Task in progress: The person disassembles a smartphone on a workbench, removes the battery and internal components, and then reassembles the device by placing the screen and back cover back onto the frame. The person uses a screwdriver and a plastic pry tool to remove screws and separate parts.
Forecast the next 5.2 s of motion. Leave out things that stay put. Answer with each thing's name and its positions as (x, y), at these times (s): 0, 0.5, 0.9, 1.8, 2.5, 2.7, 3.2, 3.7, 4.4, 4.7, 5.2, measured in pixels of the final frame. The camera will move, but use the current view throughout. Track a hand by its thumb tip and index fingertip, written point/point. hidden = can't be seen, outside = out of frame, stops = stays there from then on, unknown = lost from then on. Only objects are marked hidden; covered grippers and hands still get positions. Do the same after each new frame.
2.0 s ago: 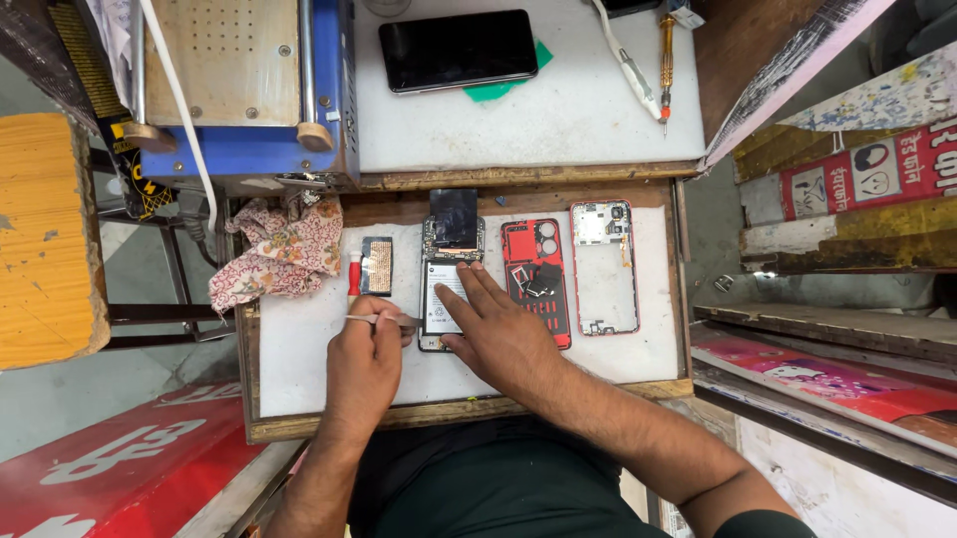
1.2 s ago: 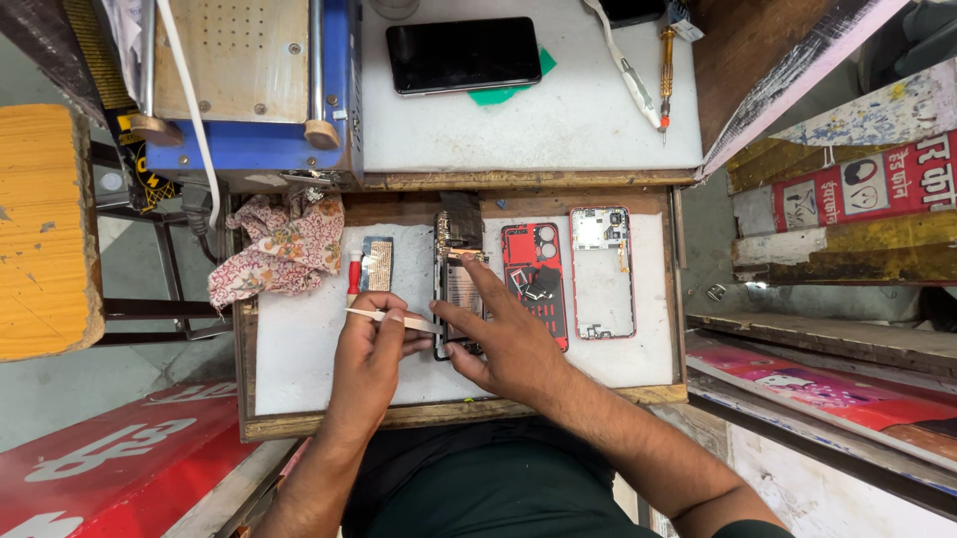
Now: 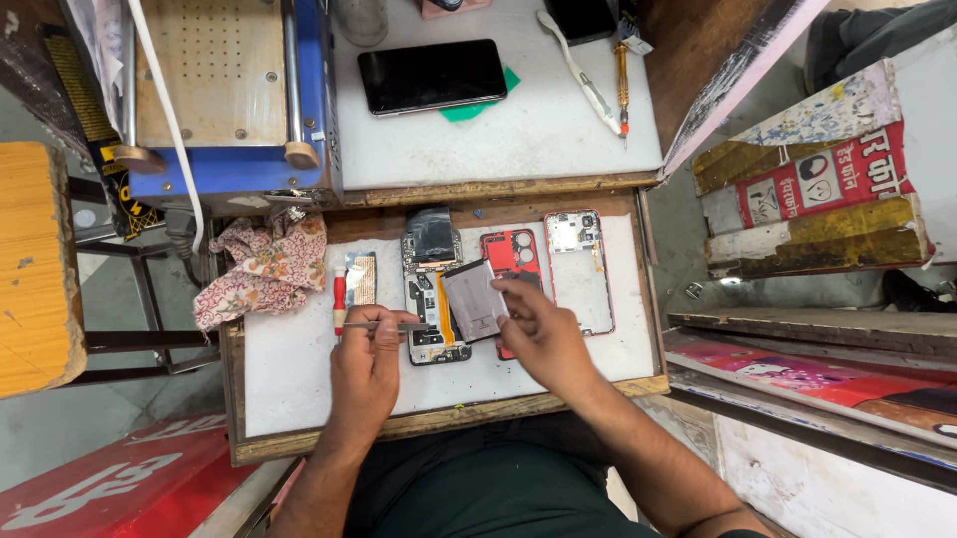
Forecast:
white phone battery: (474, 300) (574, 263) stops
left hand: (393, 317)/(395, 320) (394, 325)/(396, 325) (381, 314)/(377, 308) (388, 314)/(376, 283) (418, 284)/(413, 268) (423, 279)/(419, 268) (420, 276)/(414, 269) (421, 280)/(416, 272) (423, 278)/(422, 273) (423, 276)/(420, 271) (420, 299)/(428, 290)
right hand: (502, 321)/(497, 282) (604, 283)/(610, 249) (598, 263)/(608, 238) (606, 265)/(608, 253) (452, 383)/(436, 377) (447, 387)/(432, 376) stops

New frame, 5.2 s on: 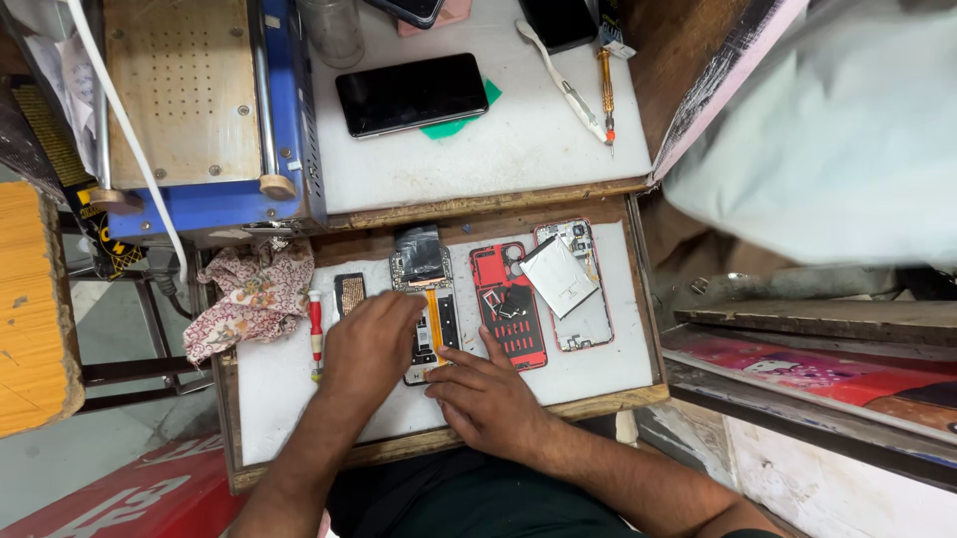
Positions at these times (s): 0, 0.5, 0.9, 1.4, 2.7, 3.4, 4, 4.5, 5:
phone chassis with circuit board: (428, 312) (428, 312) (428, 310) (433, 324) (420, 321) (452, 325) (415, 329) (435, 331) (448, 332)
silver-backed display panel with flex cable: hidden hidden hidden (443, 327) (472, 325) (474, 355) (553, 176) (559, 152) (559, 152)
left hand: (414, 315)/(421, 305) (425, 368)/(409, 320) (472, 371)/(453, 310) (431, 393)/(395, 326) (412, 404)/(381, 320) (450, 411)/(433, 355) (390, 414)/(399, 356) (375, 402)/(410, 344) (381, 352)/(415, 331)
right hand: (447, 407)/(432, 395) (466, 399)/(448, 393) (518, 357)/(511, 359) (453, 375)/(458, 302) (498, 362)/(485, 294) (458, 394)/(463, 317) (552, 180)/(547, 145) (599, 197)/(608, 154) (501, 281)/(480, 249)

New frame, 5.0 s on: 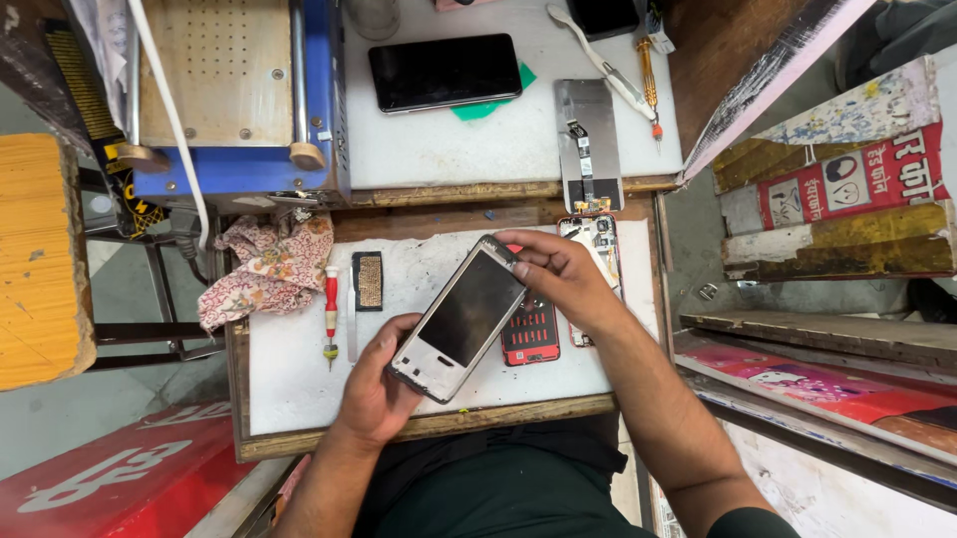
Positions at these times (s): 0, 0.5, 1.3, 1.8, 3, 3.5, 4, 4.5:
phone chassis with circuit board: (462, 318) (457, 341) (437, 335) (454, 336) (432, 324) stops
red screwdriver with yellow-green tip: (330, 314) (330, 314) (330, 314) (325, 286) (318, 298) stops
left hand: (393, 333)/(427, 315) (445, 333)/(444, 283) (347, 332)/(323, 293) (351, 319)/(331, 313) (368, 314)/(363, 286) (366, 312)/(365, 285) (393, 315)/(391, 298) (380, 307)/(387, 284)
right hand: (517, 271)/(499, 237) (500, 299)/(483, 278) (474, 329)/(454, 307) (502, 356)/(497, 310) (474, 359)/(461, 327) stops

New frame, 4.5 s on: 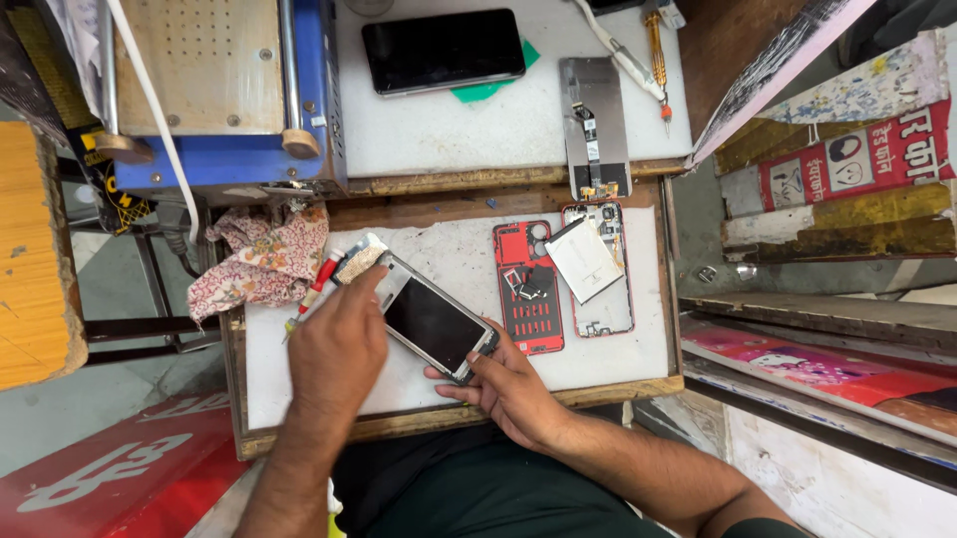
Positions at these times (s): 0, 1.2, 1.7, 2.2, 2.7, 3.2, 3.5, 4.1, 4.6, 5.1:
phone chassis with circuit board: (428, 315) (423, 306) (433, 303) (431, 308) (469, 297) (454, 304) (437, 291) (462, 299) (450, 297) (453, 301)
metal tweezers: hidden (399, 237) (414, 226) (410, 224) (386, 256) (357, 296) stops
left hand: (377, 297)/(384, 274) (413, 257)/(412, 246) (420, 249)/(418, 251) (420, 251)/(415, 247) (379, 292)/(370, 288) (453, 363)/(470, 276) (411, 311)/(466, 265) (465, 325)/(467, 251) (434, 312)/(460, 252) (422, 308)/(471, 265)
right hand: (473, 351)/(459, 317) (464, 338)/(451, 305) (471, 333)/(452, 304) (471, 340)/(456, 305) (523, 341)/(502, 311) (503, 350)/(468, 329) (501, 294)/(500, 260) (491, 263)/(496, 259) (568, 256)/(563, 269) (519, 269)/(523, 214)

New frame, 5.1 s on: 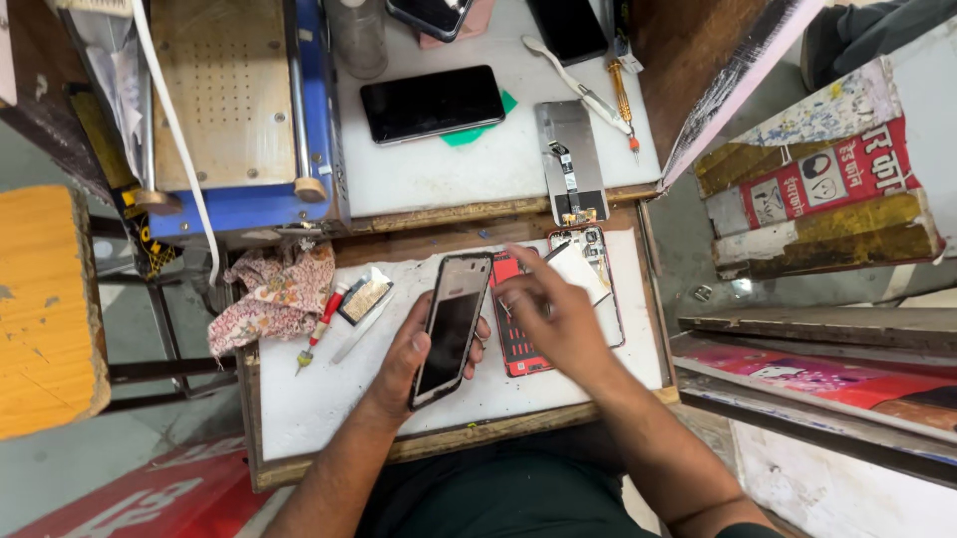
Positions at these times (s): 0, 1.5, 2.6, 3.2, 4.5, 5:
phone chassis with circuit board: (450, 329) (465, 337) stops
left hand: (421, 336)/(466, 295) (447, 352)/(471, 300) (450, 353)/(476, 300) stops
right hand: (511, 296)/(511, 245) (499, 287)/(490, 253) (503, 288)/(491, 251) (500, 294)/(490, 251) (505, 291)/(493, 254) (503, 297)/(496, 256)

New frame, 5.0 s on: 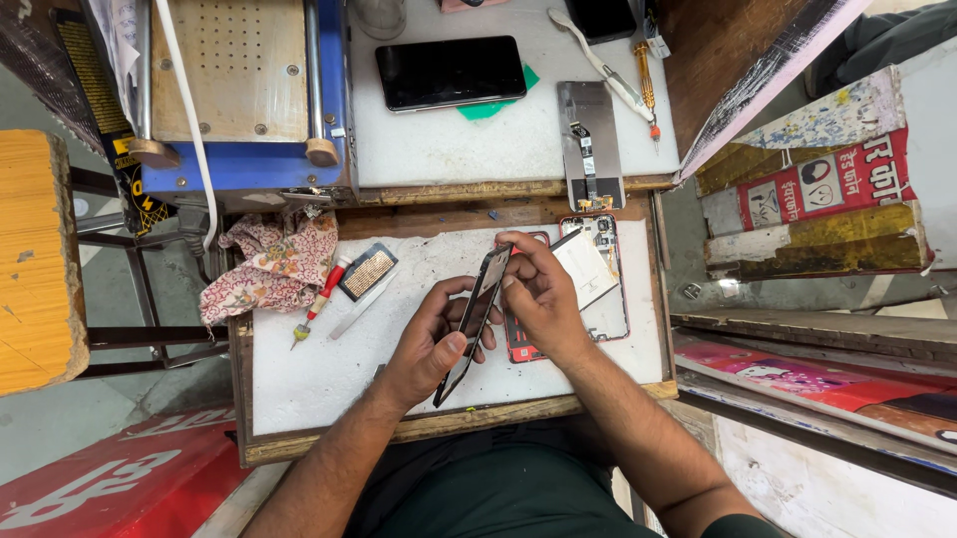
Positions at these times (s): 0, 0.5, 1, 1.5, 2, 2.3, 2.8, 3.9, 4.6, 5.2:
left hand: (457, 340)/(479, 284) (458, 337)/(482, 284) (457, 336)/(481, 283) (452, 322)/(479, 271) (448, 328)/(474, 279) (452, 324)/(480, 284) (445, 334)/(471, 286) (458, 340)/(475, 280) (447, 334)/(458, 265) (446, 332)/(460, 267)
right hand: (507, 281)/(502, 239) (512, 267)/(500, 240) (515, 262)/(502, 240) (502, 261)/(493, 225) (499, 288)/(496, 235) (509, 263)/(496, 237) (502, 286)/(497, 244) (513, 275)/(503, 250) (498, 280)/(490, 245) (499, 284)/(492, 243)

